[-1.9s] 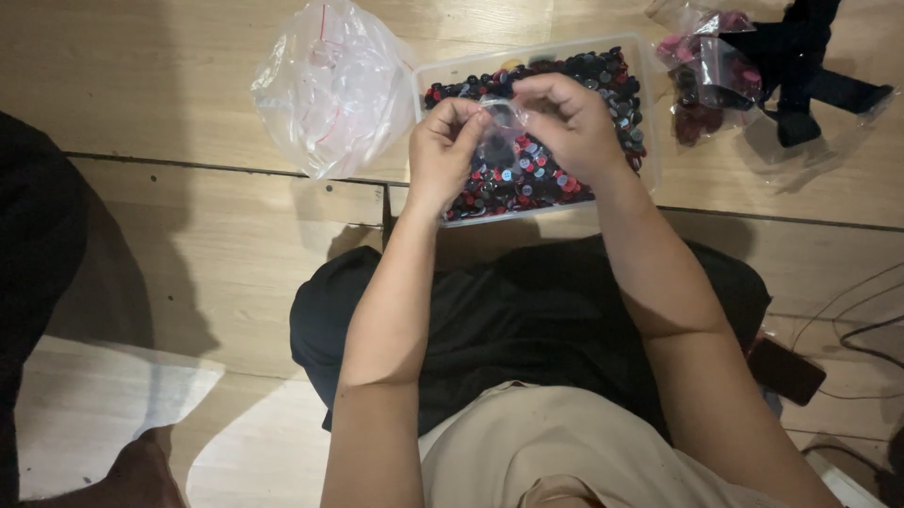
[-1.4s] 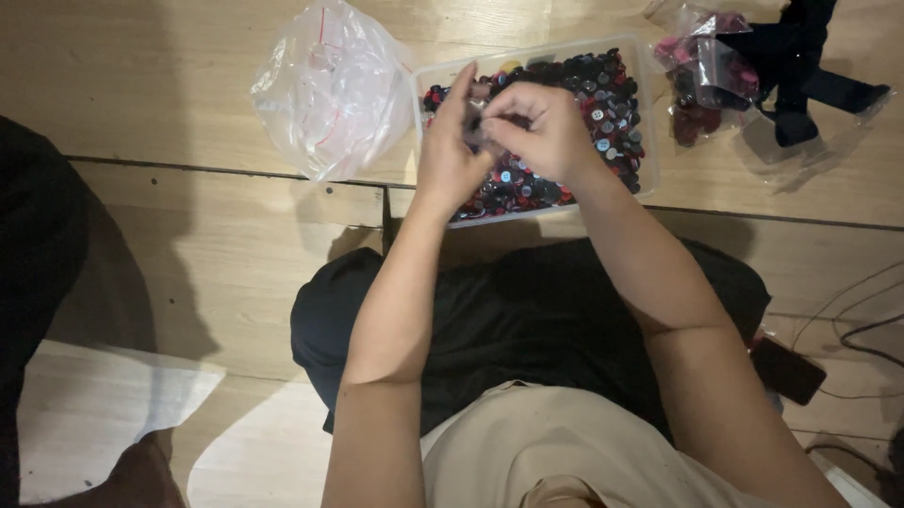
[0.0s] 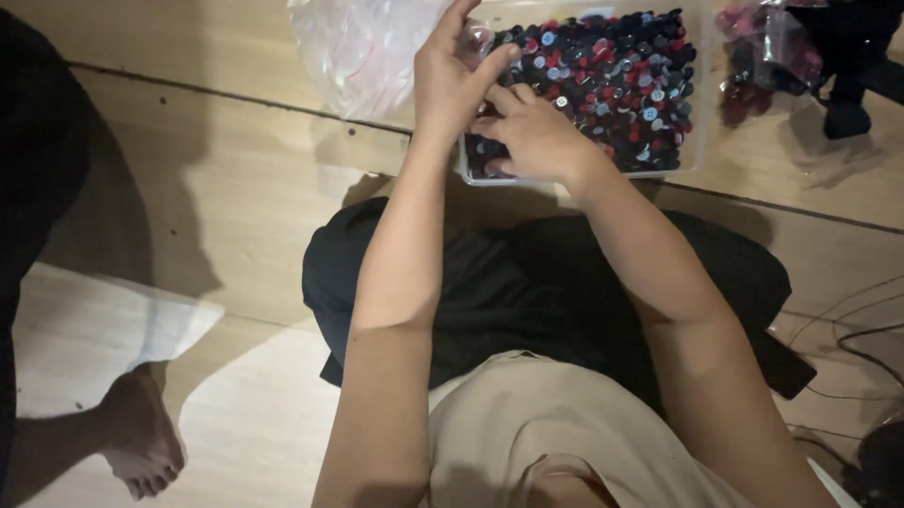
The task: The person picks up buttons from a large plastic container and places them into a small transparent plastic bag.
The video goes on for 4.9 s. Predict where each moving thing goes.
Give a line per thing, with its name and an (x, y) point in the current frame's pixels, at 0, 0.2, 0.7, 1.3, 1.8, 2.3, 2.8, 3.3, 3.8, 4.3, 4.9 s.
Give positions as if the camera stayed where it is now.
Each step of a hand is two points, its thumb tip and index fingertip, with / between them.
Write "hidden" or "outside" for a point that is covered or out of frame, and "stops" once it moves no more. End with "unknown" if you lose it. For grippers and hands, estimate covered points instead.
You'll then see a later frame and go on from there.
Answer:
small clear zip bag: (472, 42) (470, 43) (476, 45) (474, 42) (532, 83) (476, 41) (487, 45) (490, 51) (481, 48) (518, 77) (522, 55)
left hand: (513, 47)/outside (512, 53)/(480, 1) (511, 46)/outside (512, 50)/outside (568, 113)/(557, 21) (516, 47)/outside (528, 54)/outside (530, 63)/(502, 5) (521, 60)/outside (549, 93)/(535, 19) (540, 66)/(532, 18)
right hand: (489, 169)/(470, 126) (526, 164)/(516, 168) (633, 105)/(613, 80) (521, 118)/(524, 113) (553, 75)/(542, 61) (481, 121)/(477, 120) (541, 96)/(534, 109) (541, 116)/(543, 127) (540, 86)/(535, 94) (524, 74)/(520, 70) (604, 155)/(588, 153)

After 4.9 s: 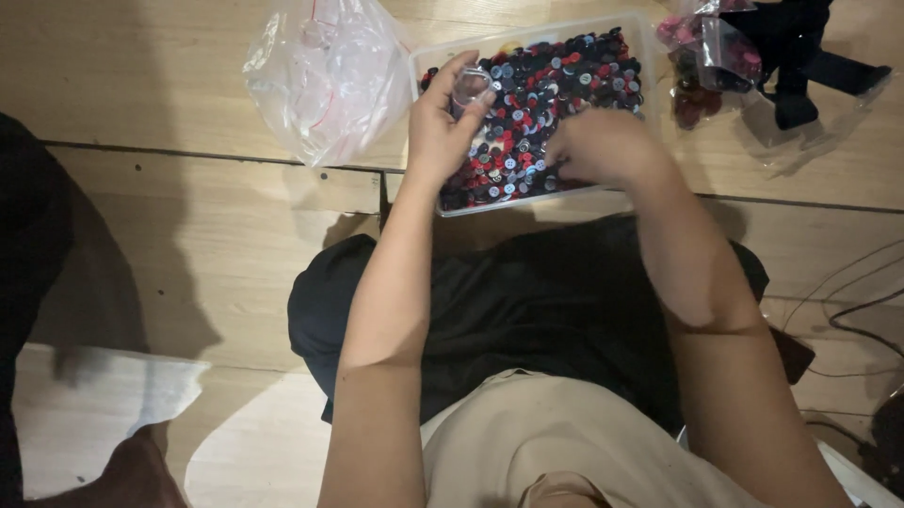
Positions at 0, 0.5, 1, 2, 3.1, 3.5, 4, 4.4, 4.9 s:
small clear zip bag: (470, 89) (494, 117) (514, 135) (476, 106) (451, 90) (463, 96) (507, 122) (504, 121) (522, 131)
left hand: (489, 97)/(475, 54) (510, 131)/(503, 86) (526, 153)/(524, 103) (494, 120)/(484, 75) (468, 101)/(450, 56) (479, 110)/(464, 62) (518, 139)/(512, 93) (523, 148)/(516, 92) (511, 120)/(516, 114)
right hand: (565, 173)/(550, 171) (560, 137)/(553, 127) (555, 126)/(548, 112) (525, 162)/(533, 173) (564, 112)/(565, 84) (537, 141)/(548, 149) (531, 122)/(539, 129) (524, 135)/(527, 141) (536, 112)/(538, 103)

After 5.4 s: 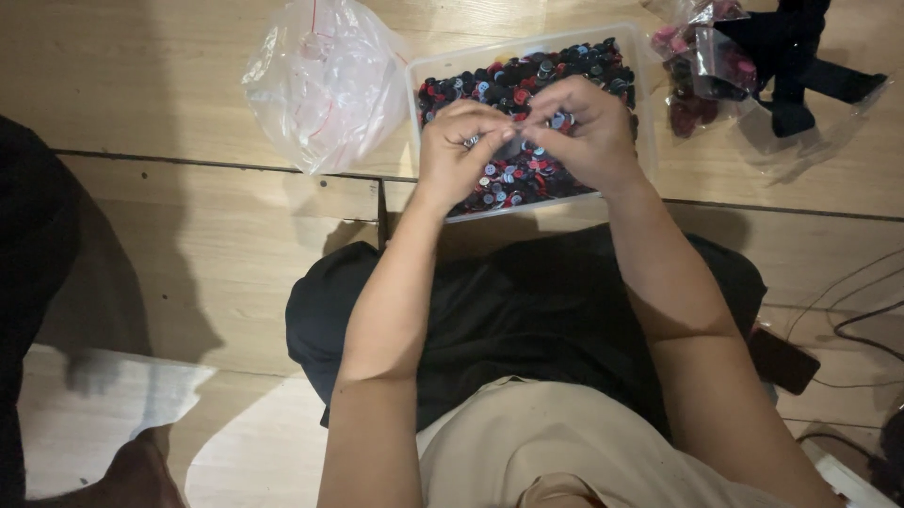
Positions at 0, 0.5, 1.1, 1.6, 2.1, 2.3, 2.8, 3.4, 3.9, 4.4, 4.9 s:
small clear zip bag: (518, 138) (595, 86) (715, 19) stops
small clear zip bag: hidden hidden hidden hidden (312, 68) (276, 105) (496, 145) (513, 98) (517, 135) (508, 135) (499, 136)
large plastic bag of empty zip bags: (325, 86) (325, 86) (326, 79) (333, 77) (332, 65) (325, 78) stops
left hand: (514, 131)/(516, 132) (411, 96)/(389, 71) (357, 102)/(334, 41) (388, 92)/(393, 116) (305, 67)/(313, 84) (270, 107)/(276, 98) (470, 102)/(472, 99) (468, 102)/(465, 101) (508, 146)/(517, 112) (514, 139)/(497, 148) (499, 143)/(484, 139)
right hand: (524, 125)/(533, 118) (608, 69)/(606, 67) (596, 72)/(599, 62) (522, 130)/(518, 122) (523, 133)/(522, 122) (520, 132)/(517, 117) (512, 143)/(510, 138) (541, 102)/(544, 84) (521, 125)/(523, 86) (512, 130)/(520, 124) (510, 141)/(510, 148)

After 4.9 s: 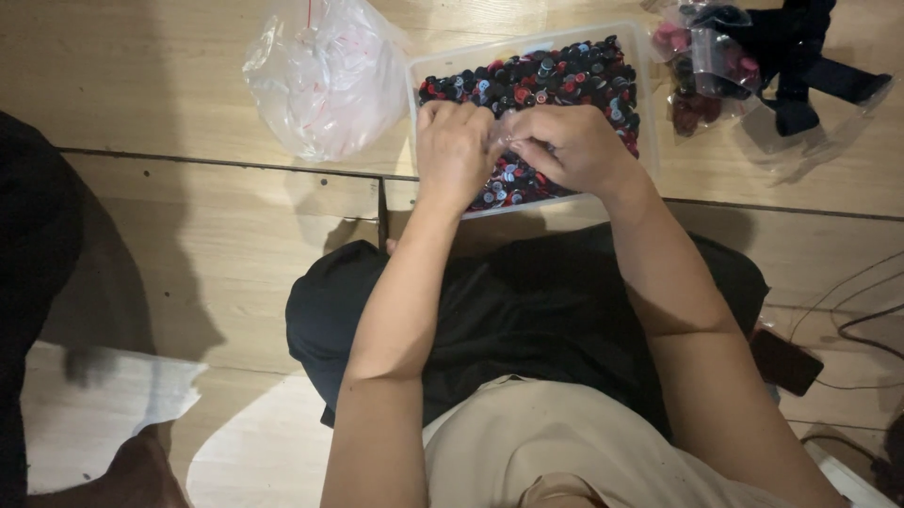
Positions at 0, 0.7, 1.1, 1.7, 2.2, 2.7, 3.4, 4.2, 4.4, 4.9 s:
small clear zip bag: (501, 135) (495, 138) (471, 109) (481, 119) (492, 129) (503, 136) (450, 102) (490, 123) (508, 131) (487, 120)
left hand: (502, 143)/(486, 138) (502, 145)/(508, 126) (485, 122)/(473, 89) (488, 129)/(482, 97) (502, 140)/(496, 110) (515, 162)/(510, 108) (464, 111)/(448, 75) (504, 134)/(507, 109) (513, 146)/(516, 107) (507, 131)/(494, 94)
right hand: (512, 141)/(513, 148) (531, 134)/(507, 131) (502, 160)/(500, 100) (581, 116)/(570, 117) (572, 140)/(569, 163) (507, 131)/(515, 129) (525, 126)/(539, 147) (555, 111)/(546, 102) (527, 116)/(533, 117) (595, 84)/(588, 79)

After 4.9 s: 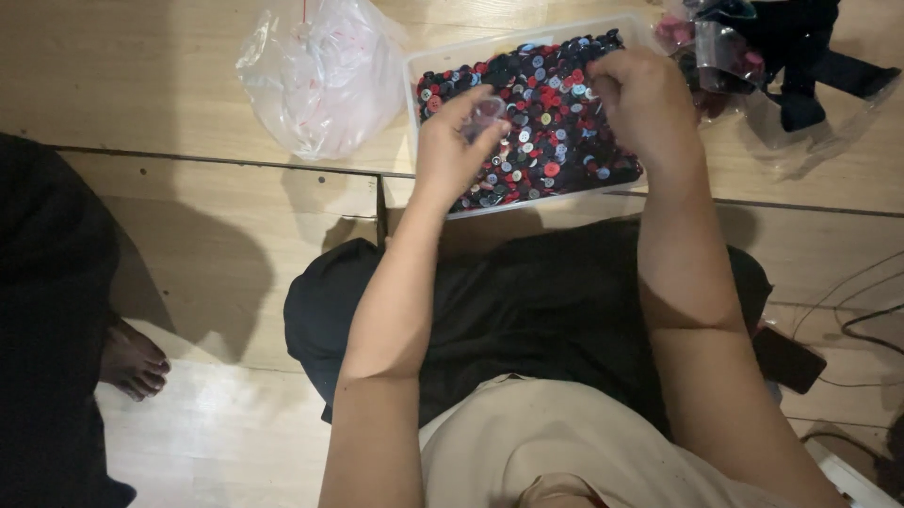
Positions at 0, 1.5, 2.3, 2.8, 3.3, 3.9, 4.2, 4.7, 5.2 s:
small clear zip bag: (486, 114) (500, 129) (500, 126) (485, 123) (503, 134) (518, 142) (512, 148) (466, 103) (480, 116)
left hand: (506, 126)/(492, 88) (514, 149)/(513, 109) (512, 149)/(514, 110) (502, 138)/(493, 95) (519, 154)/(516, 108) (528, 162)/(534, 116) (531, 166)/(535, 132) (484, 118)/(473, 77) (498, 132)/(489, 91)
right hand: (596, 77)/(589, 72) (539, 106)/(539, 115) (520, 115)/(512, 114) (525, 132)/(518, 131) (552, 105)/(536, 101) (543, 120)/(523, 112) (529, 127)/(508, 123) (530, 140)/(526, 148) (564, 111)/(560, 101)

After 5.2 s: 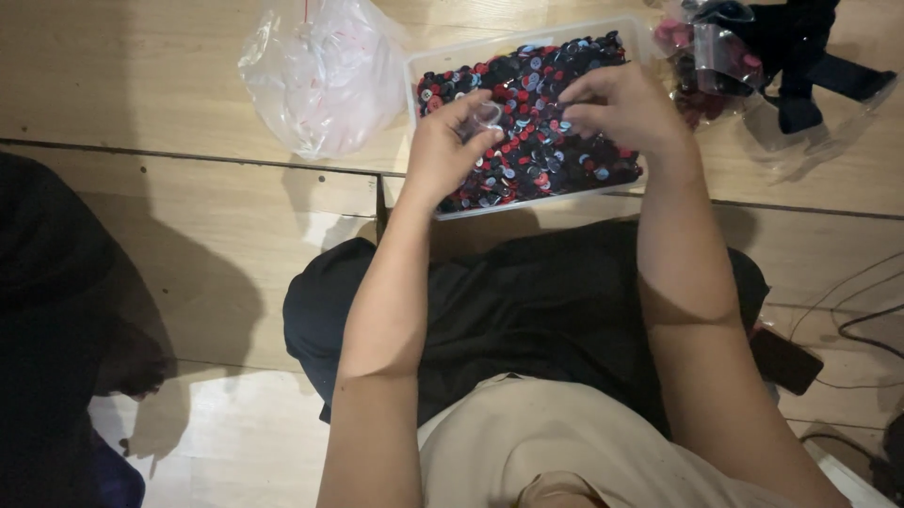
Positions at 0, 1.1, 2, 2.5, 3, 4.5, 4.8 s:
small clear zip bag: (482, 117) (507, 147) (493, 130) (508, 143) (476, 116) (515, 145) (514, 144)
left hand: (499, 134)/(491, 93) (526, 160)/(535, 132) (508, 148)/(503, 104) (523, 163)/(529, 119) (496, 133)/(486, 93) (527, 167)/(526, 123) (526, 167)/(526, 122)
right hand: (565, 113)/(561, 103) (513, 141)/(498, 127) (557, 111)/(552, 117) (525, 127)/(507, 122) (521, 147)/(514, 144) (542, 115)/(537, 106) (552, 109)/(540, 109)

